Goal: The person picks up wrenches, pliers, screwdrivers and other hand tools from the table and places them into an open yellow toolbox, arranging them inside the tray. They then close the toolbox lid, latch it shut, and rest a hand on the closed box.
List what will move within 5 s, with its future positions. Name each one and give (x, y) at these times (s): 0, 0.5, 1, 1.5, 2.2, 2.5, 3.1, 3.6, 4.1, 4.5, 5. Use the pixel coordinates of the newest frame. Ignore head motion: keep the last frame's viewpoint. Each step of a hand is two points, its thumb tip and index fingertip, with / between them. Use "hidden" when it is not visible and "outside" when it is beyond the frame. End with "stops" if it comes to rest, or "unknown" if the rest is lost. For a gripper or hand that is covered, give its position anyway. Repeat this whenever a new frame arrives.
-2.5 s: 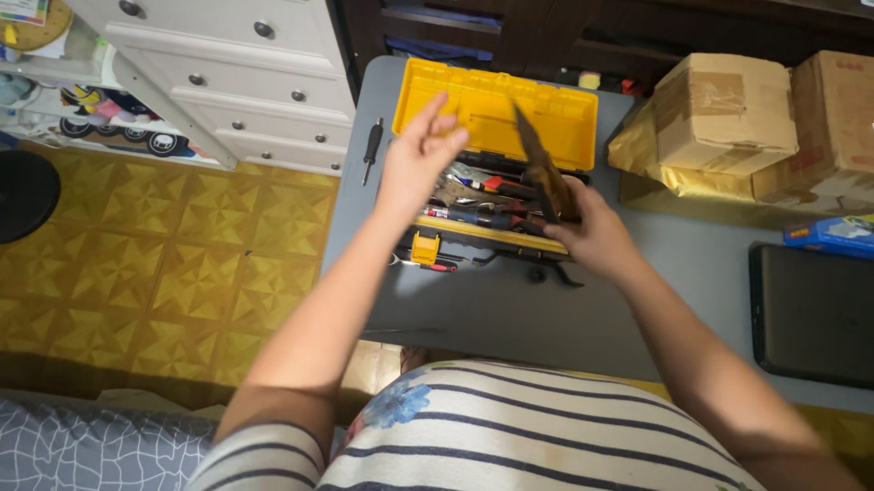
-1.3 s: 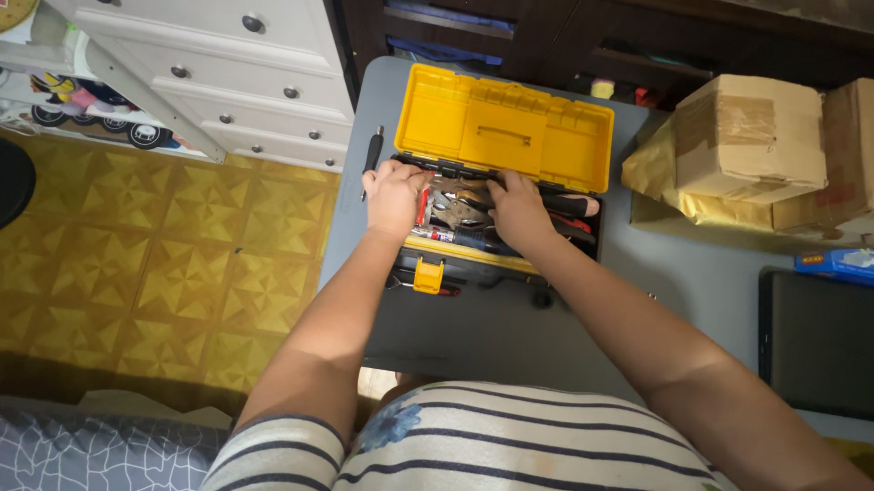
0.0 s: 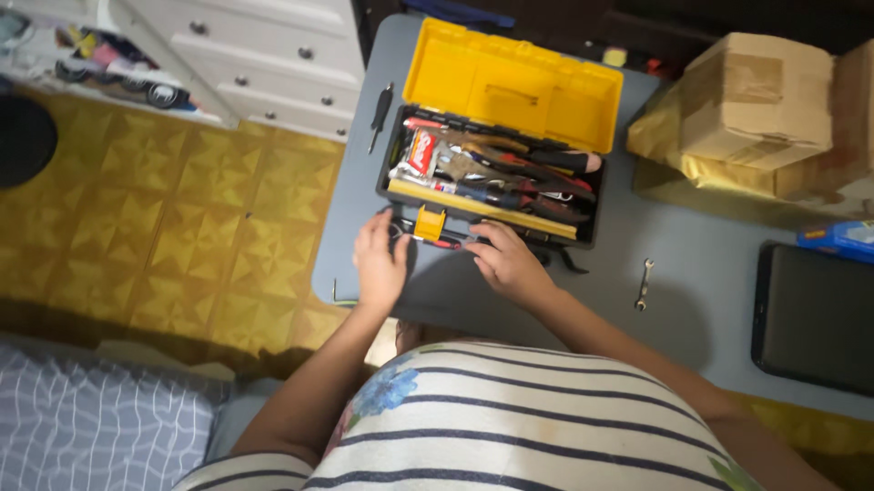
thin metal T-handle wrench: (345, 300) (345, 300) (403, 314) (439, 304) (498, 181) (482, 149) (453, 156) (460, 165) (471, 161) stops
left hand: (405, 237)/(387, 210) (343, 285)/(325, 271) (386, 314)/(383, 308) (424, 303)/(421, 298) (449, 164)/(445, 147) (432, 135)/(432, 124) (402, 152)/(408, 136) (427, 167)/(428, 159) (434, 173)/(437, 154) (499, 242)/(508, 227) (567, 283)/(580, 267)
right hand: (478, 262)/(468, 248) (468, 288)/(456, 279) (481, 295)/(468, 287) (481, 306)/(472, 288) (557, 216)/(550, 203) (545, 170)/(533, 159) (497, 170)/(491, 166) (497, 178)/(491, 175) (502, 189)/(502, 183) (542, 242)/(542, 234) (624, 296)/(628, 292)

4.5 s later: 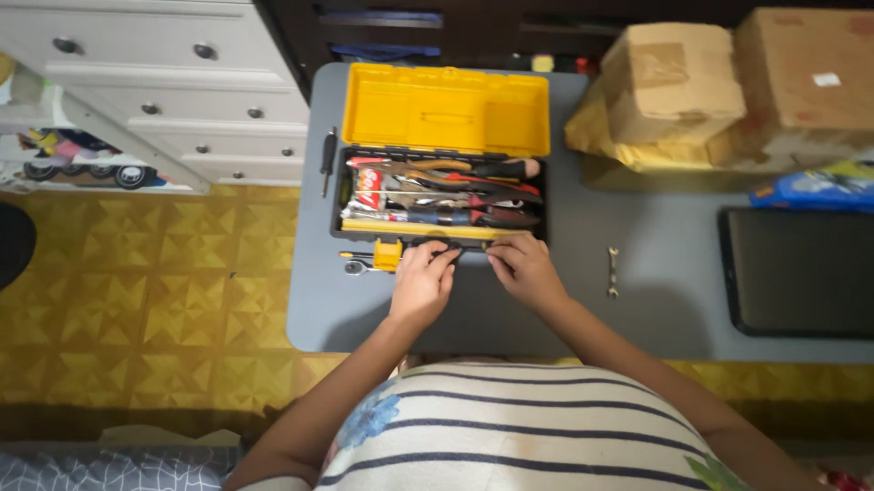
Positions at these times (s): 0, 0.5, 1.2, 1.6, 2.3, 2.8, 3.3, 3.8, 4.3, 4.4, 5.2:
small silver open-end wrench: (613, 273) (613, 273) (614, 274) (614, 273) (550, 277) (516, 209) (518, 182) (522, 186) hidden hidden hidden
left hand: (450, 269)/(455, 253) (525, 295)/(534, 277) (544, 330)/(550, 294) (536, 331)/(539, 298) (538, 286)/(530, 250) (493, 218)/(489, 208) (498, 190)/(494, 170) (501, 202)/(501, 181) (487, 197)/(488, 177) (481, 197)/(484, 178) (460, 180)/(462, 162)
right hand: (492, 260)/(490, 253) (582, 297)/(585, 293) (612, 292)/(623, 287) (610, 290)/(627, 279) (563, 302)/(558, 292) (546, 220)/(544, 214) (542, 185)/(545, 180) (543, 191)/(551, 184) (540, 183)/(540, 177) (539, 179)/(538, 165) (534, 196)/(532, 169)

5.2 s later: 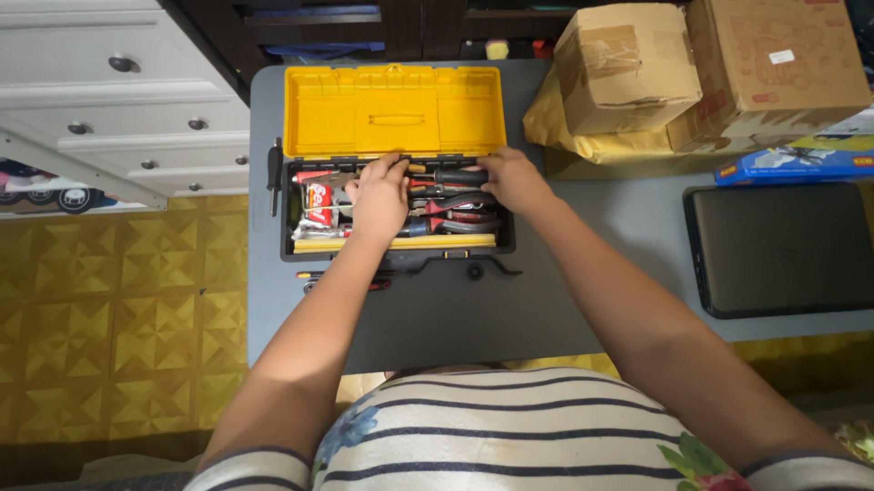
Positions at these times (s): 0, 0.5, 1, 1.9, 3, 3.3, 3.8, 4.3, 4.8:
small round black socket: (475, 270) (475, 270) (475, 270) (484, 240) hidden hidden hidden hidden hidden
bent black metal bar: (462, 258) (462, 258) (462, 258) (462, 258) (466, 259) (461, 265) (459, 300) (408, 260) (370, 209)
left hand: (405, 181)/(405, 163) (400, 290)/(395, 270) (430, 314)/(425, 297) (414, 315)/(405, 296) (452, 296)/(443, 266) (440, 302)/(430, 273) (418, 309)/(413, 292) (376, 281)/(370, 260) (337, 224)/(333, 214)
right hand: (485, 190)/(480, 162) (522, 266)/(523, 251) (500, 288)/(500, 269) (481, 254)/(493, 234) (500, 283)/(505, 260) (507, 283)/(510, 272) (510, 314)/(510, 303) (460, 258)/(463, 240) (423, 207)/(416, 194)

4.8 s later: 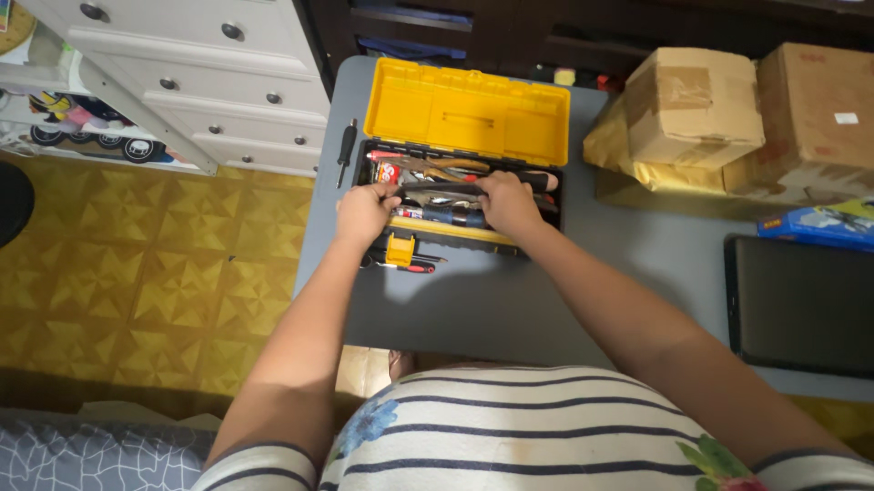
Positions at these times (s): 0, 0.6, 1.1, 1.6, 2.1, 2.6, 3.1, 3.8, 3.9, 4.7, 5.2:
ratchet wrench with red and black handle: (400, 265) (400, 265) (400, 265) (400, 265) (396, 280) (409, 293) (429, 305) (487, 255) (490, 240) (526, 226) (521, 215)
left hand: (398, 199)/(395, 189) (391, 199)/(395, 194) (385, 205)/(385, 193) (357, 283)/(342, 268) (376, 289)/(361, 264) (383, 306)/(375, 288) (395, 295)/(396, 293) (445, 245)/(447, 236) (446, 226)/(446, 216) (426, 194)/(433, 192) (427, 197)/(436, 194)
right hand: (481, 199)/(476, 186) (481, 205)/(475, 194) (489, 214)/(487, 199) (495, 308)/(484, 300) (433, 309)/(423, 275) (439, 300)/(433, 286) (458, 314)/(454, 299) (512, 270)/(510, 252) (515, 255)/(515, 237) (543, 258)/(532, 249) (539, 248)/(531, 239)

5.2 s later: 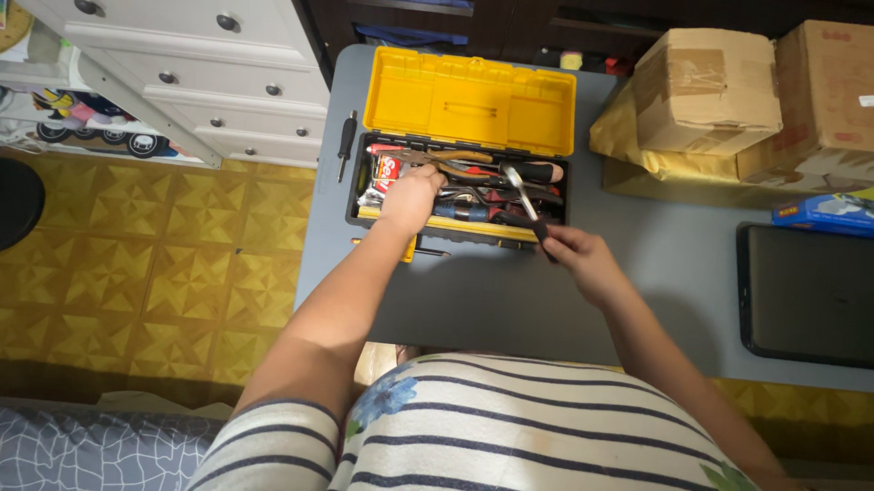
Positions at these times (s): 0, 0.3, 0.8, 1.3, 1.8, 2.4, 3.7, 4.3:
bent black metal bar: (452, 190) (452, 190) (452, 190) (452, 190) (452, 190) (452, 190) (430, 186) (449, 181)
ratchet wrench with red and black handle: (529, 207) (493, 170) (454, 171) (497, 144) (502, 155) (454, 190) (429, 201) (446, 197)
left hand: (432, 190)/(442, 186) (430, 196)/(441, 188) (431, 196)/(443, 186) (407, 175)/(420, 164) (421, 183)/(428, 182) (385, 177)/(378, 168) (391, 205)/(388, 189) (350, 187)/(339, 175)
right hand: (547, 241)/(538, 232) (515, 196)/(513, 178) (481, 183)/(474, 170) (517, 170)/(521, 153) (521, 181)/(525, 165) (484, 203)/(479, 187) (471, 208)/(467, 200) (477, 250)/(465, 230)

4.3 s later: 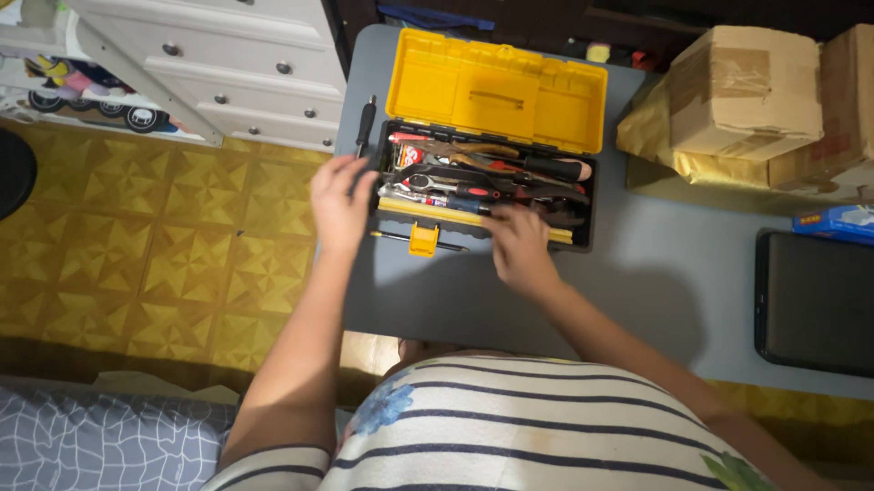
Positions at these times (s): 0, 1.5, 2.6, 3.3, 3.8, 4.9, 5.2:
black pencil with yellow end: (419, 241) (426, 253) (545, 169) (492, 138) (471, 141) (469, 137) hidden
left hand: (370, 174)/(360, 161) (389, 256)/(392, 249) (498, 177)/(473, 129) (491, 190)/(471, 140) (491, 193)/(469, 146) (443, 206)/(431, 179) (357, 196)/(342, 180)
right hand: (496, 243)/(486, 223) (469, 272)/(454, 255) (579, 198)/(574, 184) (529, 147)/(513, 131) (509, 158)/(493, 143) (502, 202)/(504, 182) (491, 212)/(492, 203)

